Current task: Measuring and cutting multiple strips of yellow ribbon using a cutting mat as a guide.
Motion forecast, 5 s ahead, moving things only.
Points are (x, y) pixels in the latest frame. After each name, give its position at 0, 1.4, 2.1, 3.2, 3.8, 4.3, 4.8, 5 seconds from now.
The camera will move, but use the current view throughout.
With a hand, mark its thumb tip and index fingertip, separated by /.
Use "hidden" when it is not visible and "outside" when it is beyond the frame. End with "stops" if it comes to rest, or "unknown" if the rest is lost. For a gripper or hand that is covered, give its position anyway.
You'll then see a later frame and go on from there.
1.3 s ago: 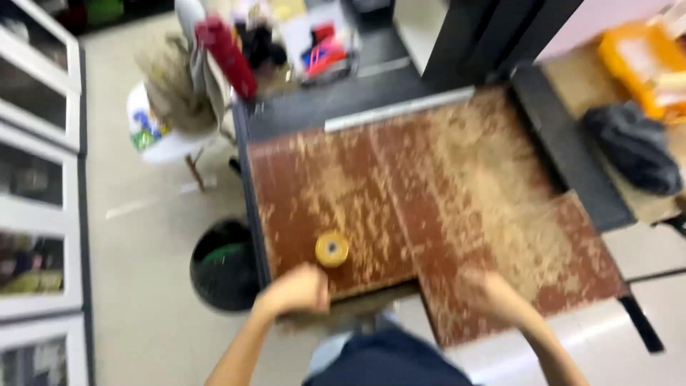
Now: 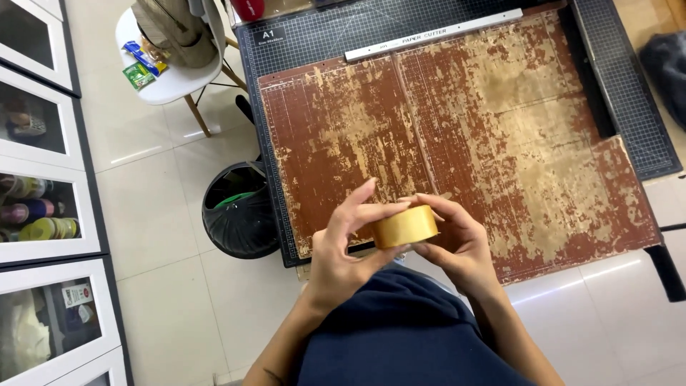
yellow ribbon roll: (405, 226) (435, 218) (439, 218) (427, 210) (440, 230) (428, 239) (416, 222) (414, 219)
left hand: (413, 249)/(371, 179) (429, 246)/(433, 244) (433, 249)/(441, 251) (441, 233)/(441, 234) (468, 286)/(443, 207) (435, 262)/(433, 223) (431, 235)/(419, 199) (426, 231)/(412, 195)
right hand: (410, 247)/(420, 198) (472, 257)/(477, 235) (468, 244)/(480, 232) (447, 236)/(457, 226) (455, 238)/(461, 250) (460, 245)/(448, 261) (431, 242)/(441, 220) (435, 232)/(437, 221)

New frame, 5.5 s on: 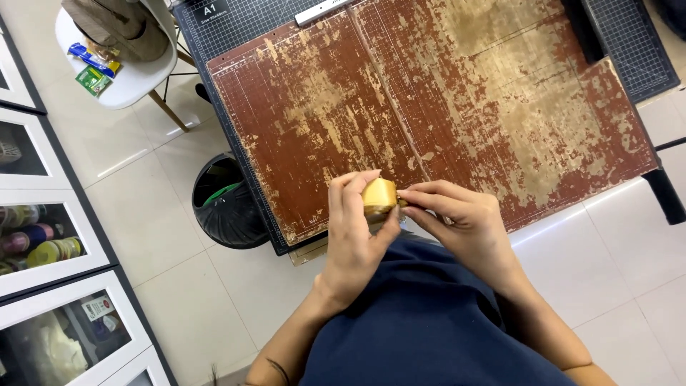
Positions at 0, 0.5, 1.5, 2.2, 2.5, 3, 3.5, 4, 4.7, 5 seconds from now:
yellow ribbon roll: (378, 197) (376, 194) (386, 199) (370, 202) (359, 201) (347, 174) (333, 176) (342, 171) (311, 164) (295, 162)
left hand: (396, 207)/(374, 171) (393, 205)/(372, 170) (402, 208)/(382, 175) (386, 211)/(357, 189) (376, 205)/(346, 189) (326, 170)/(330, 155) (324, 170)/(327, 170) (341, 167)/(331, 165) (308, 161)/(304, 160) (293, 160)/(288, 157)
right hand: (407, 206)/(400, 199) (402, 200)/(399, 194) (407, 195)/(407, 194) (427, 177)/(421, 176) (430, 175)/(413, 168) (385, 195)/(386, 151) (397, 202)/(402, 150) (377, 206)/(372, 189) (548, 168)/(535, 165) (644, 131)/(636, 146)

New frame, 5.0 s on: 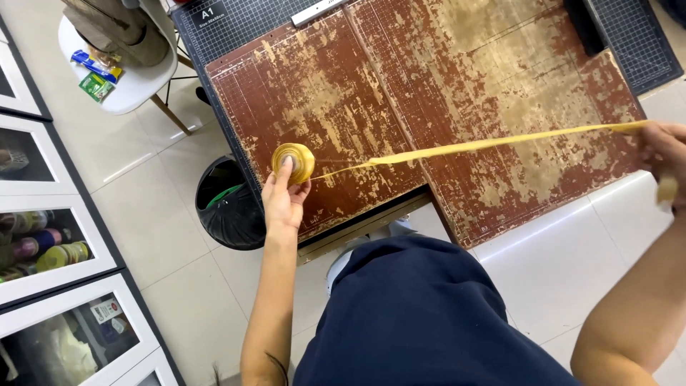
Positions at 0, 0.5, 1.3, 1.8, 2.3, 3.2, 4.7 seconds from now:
yellow ribbon strip: hidden hidden (491, 156) (489, 154) (467, 167) (463, 169) (468, 182)
left hand: (289, 161)/(286, 158) (299, 157)/(282, 156) (364, 182)/(360, 159) (368, 180)/(357, 172) (356, 180)/(357, 190) (358, 183)/(358, 198) (350, 190)/(348, 195)
right hand: (642, 124)/(634, 140) (620, 141)/(618, 141) (614, 141)/(621, 134) (381, 180)/(379, 167) (364, 166)/(371, 177) (366, 172)/(365, 179) (381, 155)/(382, 160)

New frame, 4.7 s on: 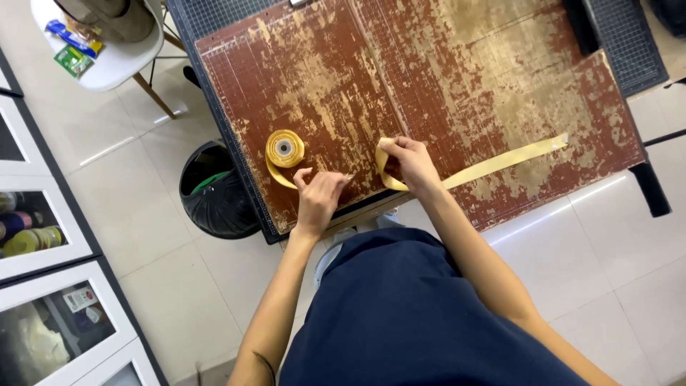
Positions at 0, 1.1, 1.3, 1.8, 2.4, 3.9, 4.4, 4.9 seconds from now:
yellow ribbon roll: (284, 148) (284, 148) (284, 148) (284, 148) (284, 148) (292, 135) (291, 129) (294, 128)
yellow ribbon strip: (466, 175) (470, 172) (472, 189) (417, 170) (433, 125) (438, 130) stops
left hand: (348, 178)/(346, 183) (369, 197)/(385, 175) (381, 200)/(383, 198) (338, 133)/(336, 136) (347, 56)/(331, 45) (286, 165)/(289, 138) (300, 157)/(285, 126) (387, 156)/(388, 136)
right hand: (380, 144)/(381, 149) (395, 206)/(398, 196) (412, 200)/(413, 197) (528, 201)/(528, 206) (524, 179)/(527, 177) unknown

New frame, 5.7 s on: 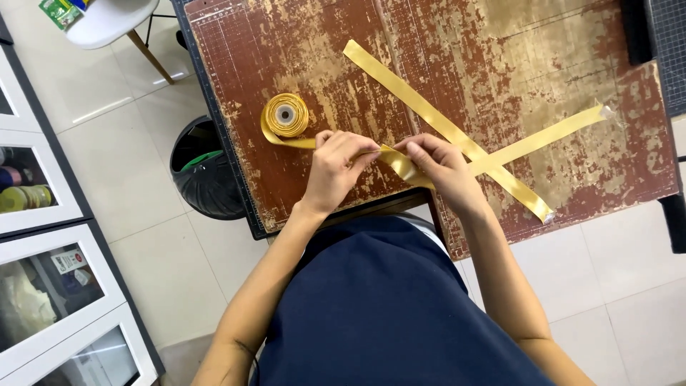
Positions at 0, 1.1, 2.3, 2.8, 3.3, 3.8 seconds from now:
yellow ribbon roll: (286, 115) (286, 115) (286, 115) (286, 115) (286, 115) (314, 124)
yellow ribbon strip: (496, 159) (489, 156) (567, 175) (458, 130) (453, 136) (453, 136)
left hand: (381, 153)/(378, 149) (375, 170)/(371, 179) (339, 155)/(334, 153) (324, 170)/(318, 170) (353, 158)/(340, 149) (323, 155)/(321, 140)
right hand: (410, 143)/(399, 146) (400, 139)/(392, 147) (438, 57)/(433, 66) (363, 43)/(365, 45) (348, 155)/(346, 143) (472, 162)/(478, 152)

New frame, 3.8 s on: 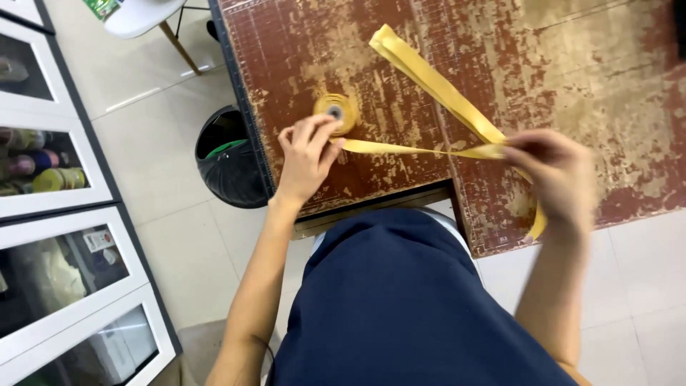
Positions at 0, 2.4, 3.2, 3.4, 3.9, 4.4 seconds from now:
yellow ribbon roll: (336, 113) (321, 105) stops
yellow ribbon strip: (439, 151) (449, 225) (417, 202) (417, 204) (414, 207) (425, 207)
left hand: (343, 142)/(342, 128) (387, 161)/(390, 157) (387, 169)/(387, 163) (387, 168)/(384, 170) (390, 170)/(387, 174) (368, 168)/(377, 164)
right hand: (496, 152)/(502, 142) (425, 177)/(428, 174) (396, 158)/(396, 163) (392, 156)/(393, 165) (400, 153)/(401, 164) (445, 135)/(444, 152)

